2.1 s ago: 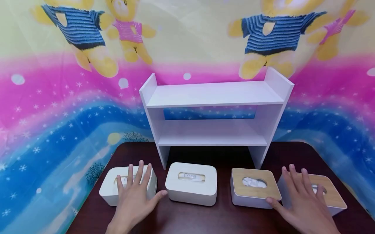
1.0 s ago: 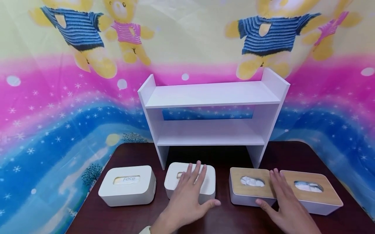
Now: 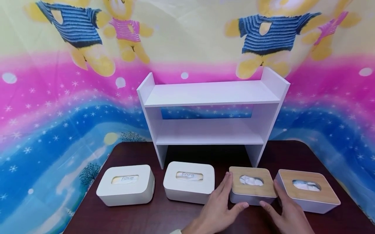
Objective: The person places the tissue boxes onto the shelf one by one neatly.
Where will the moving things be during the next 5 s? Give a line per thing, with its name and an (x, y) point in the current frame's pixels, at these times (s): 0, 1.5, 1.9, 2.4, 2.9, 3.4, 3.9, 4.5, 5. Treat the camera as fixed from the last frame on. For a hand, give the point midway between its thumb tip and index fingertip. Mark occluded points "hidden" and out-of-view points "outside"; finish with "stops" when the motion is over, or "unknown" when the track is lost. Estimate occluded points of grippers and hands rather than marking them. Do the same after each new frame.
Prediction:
tissue box with wooden lid: (252, 186) (252, 185) (251, 177) (244, 163) (239, 151) (239, 145) (240, 135) (240, 127) (242, 125)
left hand: (241, 187) (236, 186) (235, 179) (226, 166) (222, 154) (222, 147) (223, 136) (224, 128) (226, 127)
right hand: (269, 190) (273, 190) (275, 180) (266, 167) (261, 153) (263, 145) (265, 135) (262, 126) (265, 126)

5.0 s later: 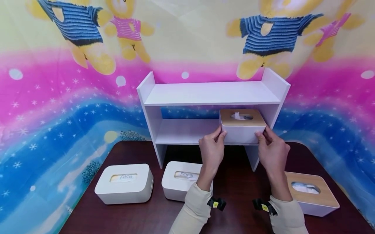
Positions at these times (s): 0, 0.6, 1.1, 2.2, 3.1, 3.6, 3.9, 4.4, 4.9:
white tissue box: (187, 182) (187, 182) (187, 182) (187, 182) (189, 182) (189, 182) (190, 182) (193, 178) (193, 167)
left hand: (226, 127) (225, 131) (211, 147) (174, 171) (171, 180) (175, 181) (177, 181) (177, 178) (173, 168)
right hand: (264, 127) (266, 130) (261, 141) (232, 169) (212, 186) (212, 186) (213, 186) (215, 179) (218, 169)

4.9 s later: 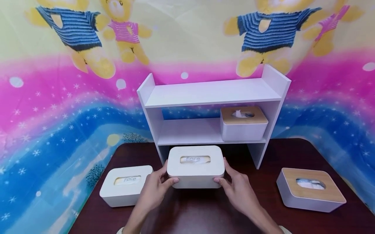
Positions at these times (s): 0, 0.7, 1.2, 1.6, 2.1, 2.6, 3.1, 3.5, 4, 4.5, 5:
white tissue box: (196, 166) (193, 149) (191, 134) (188, 131) (187, 128) (187, 126) stops
left hand: (176, 168) (170, 151) (168, 137) (167, 132) (166, 129) (166, 126) (166, 125) (167, 126) (166, 137) (169, 157) (164, 163)
right hand: (220, 167) (220, 149) (218, 133) (213, 129) (211, 126) (210, 124) (210, 124) (210, 124) (210, 139) (202, 160) (194, 169)

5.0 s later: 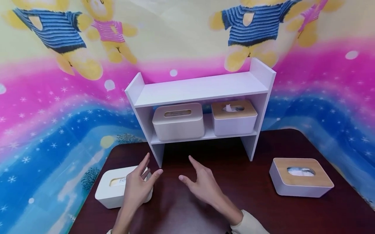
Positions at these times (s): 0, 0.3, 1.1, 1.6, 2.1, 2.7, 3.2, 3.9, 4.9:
white tissue box: (122, 187) (122, 187) (122, 187) (124, 186) (128, 187) (149, 185) (164, 179) (176, 169) (172, 147)
left hand: (157, 162) (151, 163) (104, 179) (100, 191) (112, 192) (131, 190) (144, 182) (153, 169) (145, 146)
right hand: (186, 166) (182, 169) (157, 181) (148, 189) (149, 189) (170, 179) (186, 175) (200, 164) (202, 139)

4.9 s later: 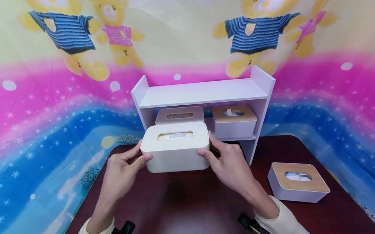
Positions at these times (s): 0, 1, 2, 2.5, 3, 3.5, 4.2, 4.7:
white tissue box: (176, 146) (168, 107) (173, 82) stops
left hand: (148, 145) (133, 102) (145, 74) (145, 75) (144, 76) (148, 103) (174, 147) (188, 152)
right hand: (205, 140) (199, 97) (198, 72) (195, 74) (198, 71) (214, 105) (236, 145) (244, 147)

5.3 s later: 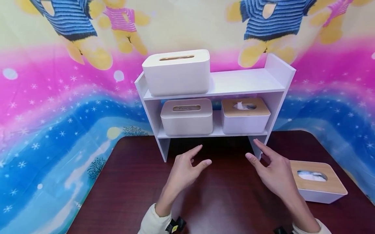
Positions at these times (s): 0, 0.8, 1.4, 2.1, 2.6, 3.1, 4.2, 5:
tissue box with wooden lid: (313, 181) (313, 181) (313, 181) (315, 183) (311, 184) (295, 180) (245, 172) (239, 168)
left hand: (209, 153) (241, 158) (280, 176) (297, 182) (297, 185) (282, 179) (229, 165) (220, 162)
right hand: (253, 146) (278, 152) (322, 169) (340, 187) (337, 191) (323, 181) (267, 167) (259, 163)

